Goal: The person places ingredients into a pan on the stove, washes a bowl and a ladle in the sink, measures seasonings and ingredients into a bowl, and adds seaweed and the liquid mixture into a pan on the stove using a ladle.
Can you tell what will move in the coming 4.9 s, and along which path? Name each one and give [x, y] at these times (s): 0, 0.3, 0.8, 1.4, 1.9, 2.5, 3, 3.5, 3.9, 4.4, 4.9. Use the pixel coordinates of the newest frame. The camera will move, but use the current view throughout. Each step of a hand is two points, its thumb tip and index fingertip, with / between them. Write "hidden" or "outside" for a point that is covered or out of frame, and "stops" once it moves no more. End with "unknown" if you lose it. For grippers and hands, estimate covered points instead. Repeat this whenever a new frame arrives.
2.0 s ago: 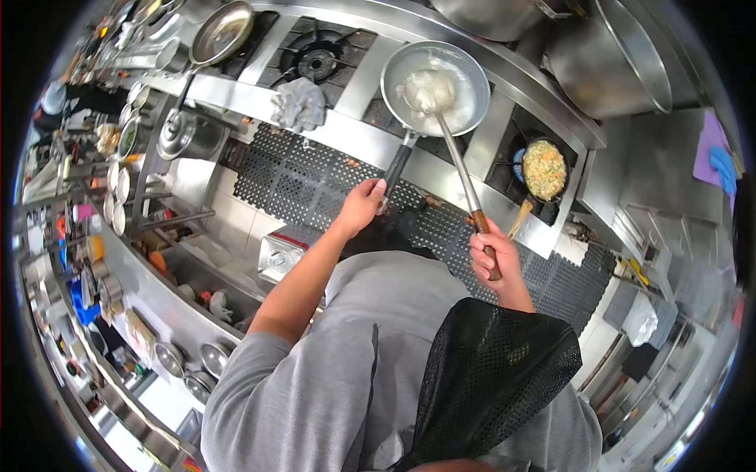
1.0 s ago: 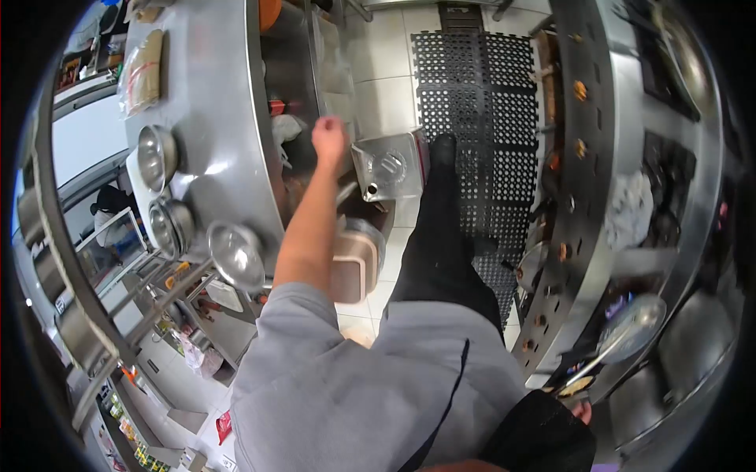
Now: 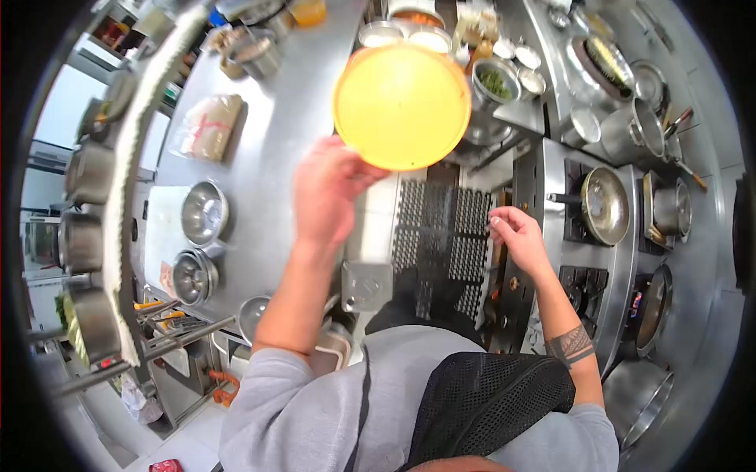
translucent plastic seaweed jar: [396, 120] [360, 117] [416, 294] [474, 282] [489, 342] [523, 384] [534, 417] [528, 400] [501, 329] [433, 265] [392, 193]
round orange lid: [402, 106] [353, 108] [449, 308] [519, 322] [528, 406] [563, 421] [562, 440] [561, 421] [547, 357] [496, 305] [434, 152]
left hand: [345, 148]/[355, 148] [293, 158]/[376, 109] [401, 294]/[411, 279] [445, 261]/[469, 243] [497, 303]/[513, 320] [538, 346]/[551, 363] [549, 393]/[554, 406] [539, 372]/[548, 386] [491, 296]/[520, 313] [419, 243]/[461, 260] [358, 176]/[392, 179]
right hand: [495, 220]/[491, 217] [507, 223]/[500, 211] [449, 277]/[453, 264] [499, 312]/[529, 256] [500, 405]/[480, 402] [572, 411]/[577, 391] [538, 453]/[555, 443] [535, 434]/[553, 421] [578, 388]/[597, 367] [525, 333]/[495, 227] [462, 200]/[420, 120]

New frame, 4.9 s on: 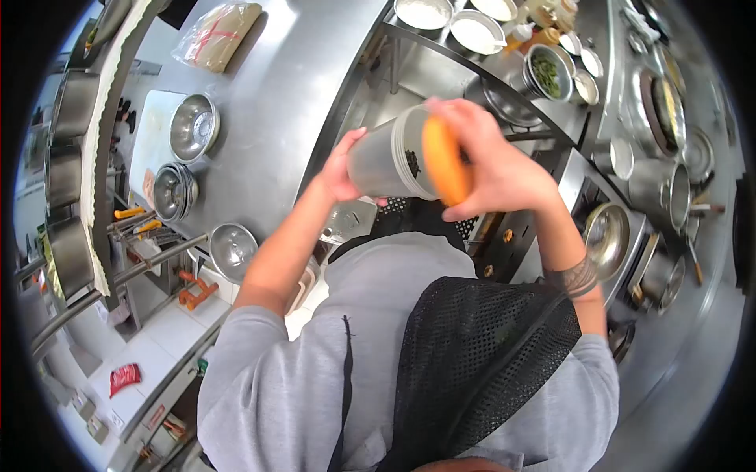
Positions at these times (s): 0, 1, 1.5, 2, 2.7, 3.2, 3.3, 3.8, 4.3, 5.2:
translucent plastic seaweed jar: [392, 158] [406, 144] [369, 103] hidden hidden hidden hidden hidden hidden hidden
round orange lid: [446, 160] [436, 139] [362, 97] hidden hidden hidden hidden hidden hidden hidden
small clump of dark seaweed: hidden hidden hidden hidden hidden hidden hidden [325, 466] outside outside
left hand: [360, 129]/[397, 142] [377, 128]/[390, 134] [366, 177]/[372, 186] [358, 308]/[365, 312] [309, 399]/[314, 394] [346, 439]/[350, 435] [360, 435]/[365, 432] [365, 429]/[367, 425] [367, 448]/[370, 446] outside
right hand: [461, 208]/[447, 101] [421, 105]/[423, 121] [378, 96]/[384, 95] [342, 91]/[344, 94] [266, 318]/[268, 315] [266, 381]/[268, 380] [268, 403]/[269, 403] [326, 466]/[327, 466] outside outside

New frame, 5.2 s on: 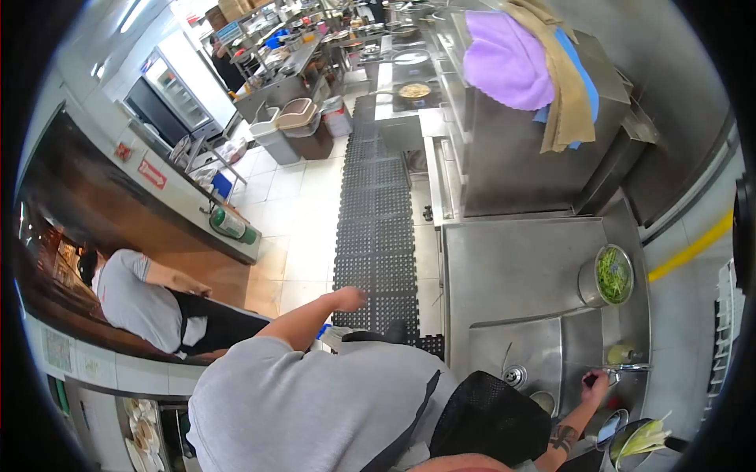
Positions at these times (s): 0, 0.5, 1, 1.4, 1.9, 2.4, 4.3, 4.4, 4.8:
small clump of dark seaweed: [589, 380] [598, 361] [594, 365] [593, 373] hidden hidden hidden hidden hidden
left hand: [364, 305]/[361, 304] [315, 345]/[320, 345] [338, 329]/[336, 328] [345, 332]/[340, 329] [341, 340]/[337, 336] [356, 315]/[355, 314] [287, 150]/[290, 151] [289, 130]/[291, 132] [308, 88]/[309, 91]
right hand: [592, 371]/[591, 370] [603, 349]/[604, 350] [613, 353]/[604, 357] [607, 359]/[599, 360] [611, 374]/[608, 379] [569, 402]/[567, 406] [393, 19]/[397, 19] [393, 8]/[395, 9] [385, 57]/[389, 63]

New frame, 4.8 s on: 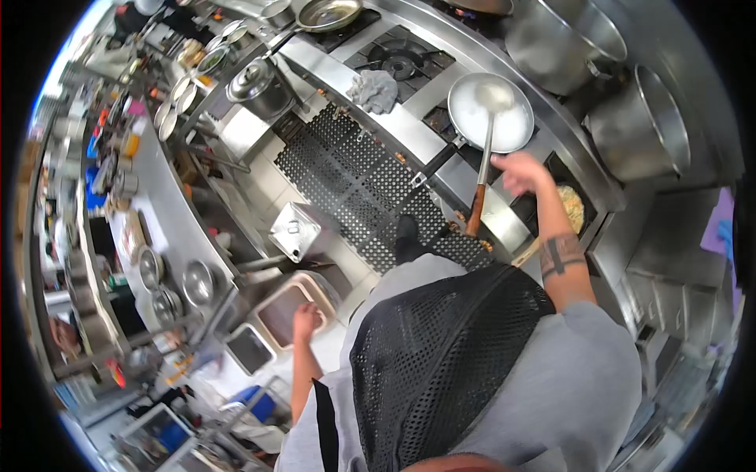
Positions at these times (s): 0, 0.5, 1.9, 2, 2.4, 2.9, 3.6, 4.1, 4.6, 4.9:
long steel ladle with wooden handle: [487, 156] [494, 148] [505, 147] [517, 144] [521, 166] [523, 170] [528, 146] [511, 131] [495, 152] [528, 163]
left hand: [316, 306]/[316, 304] [326, 175]/[325, 177] [317, 177]/[317, 169] [313, 218]/[312, 215] [323, 306]/[322, 304] [325, 312]/[323, 308] [308, 280]/[309, 280] [292, 238]/[292, 236] [307, 252]/[309, 248] [358, 196]/[357, 194]
right hand: [491, 161]/[502, 171] [483, 206]/[488, 204] [502, 208]/[503, 200] [512, 207]/[514, 201] [519, 219]/[521, 208] [526, 215]/[532, 197] [507, 182]/[505, 181] [466, 168]/[466, 167] [492, 194]/[491, 190] [519, 226]/[521, 218]

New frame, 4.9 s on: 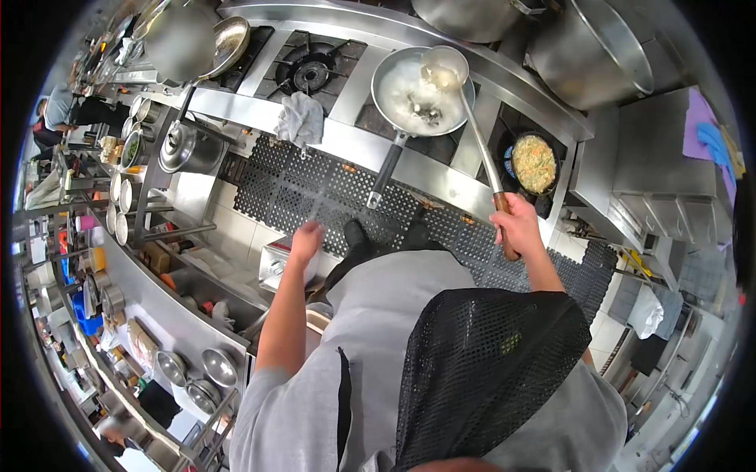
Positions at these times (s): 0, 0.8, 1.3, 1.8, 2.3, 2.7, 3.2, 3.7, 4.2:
long steel ladle with wooden handle: [481, 142] [482, 132] [428, 156] [446, 67] outside outside hidden [103, 21] [127, 21]
left hand: [322, 230]/[321, 226] [306, 289]/[306, 289] [254, 250]/[258, 252] [228, 213]/[232, 213] [190, 185]/[193, 185] [188, 167]/[191, 170] [156, 121]/[162, 118] [102, 124]/[105, 119] [110, 174]/[113, 176]
right hand: [493, 215]/[492, 204] [481, 210]/[490, 212] [417, 200]/[422, 220] [393, 129]/[394, 138] outside/[441, 3] [397, 11]/[417, 14] outside [111, 25]/[112, 23] [130, 27]/[131, 27]

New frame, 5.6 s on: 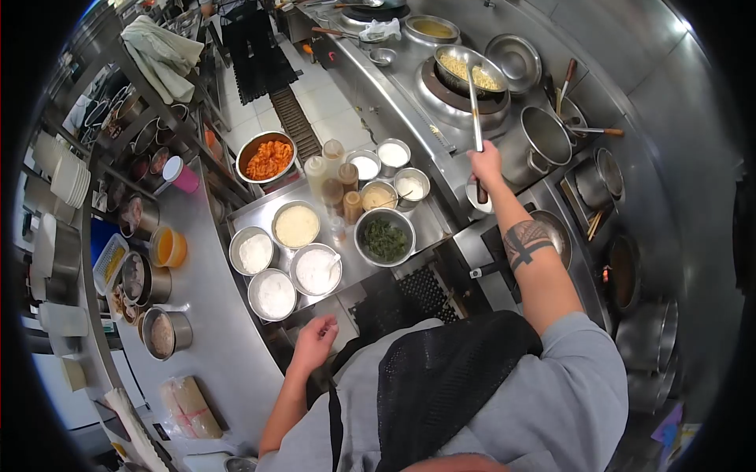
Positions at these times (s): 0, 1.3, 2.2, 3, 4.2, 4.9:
long steel ladle with wooden handle: [476, 118] [465, 428] [557, 431] [565, 429] stops
small steel pot of white slurry: [480, 196] [484, 187] [554, 393] [558, 392] [548, 390] [547, 388]
left hand: [336, 328]/[335, 319] [473, 197]/[471, 197] [546, 392]/[543, 390] [549, 400]/[546, 402] [539, 400]/[535, 402] [540, 402]/[535, 403]
right hand: [469, 149]/[475, 149] [427, 451]/[424, 453] [527, 467]/[531, 463] [551, 461]/[560, 447] [567, 459]/[572, 446] [569, 456]/[574, 442]

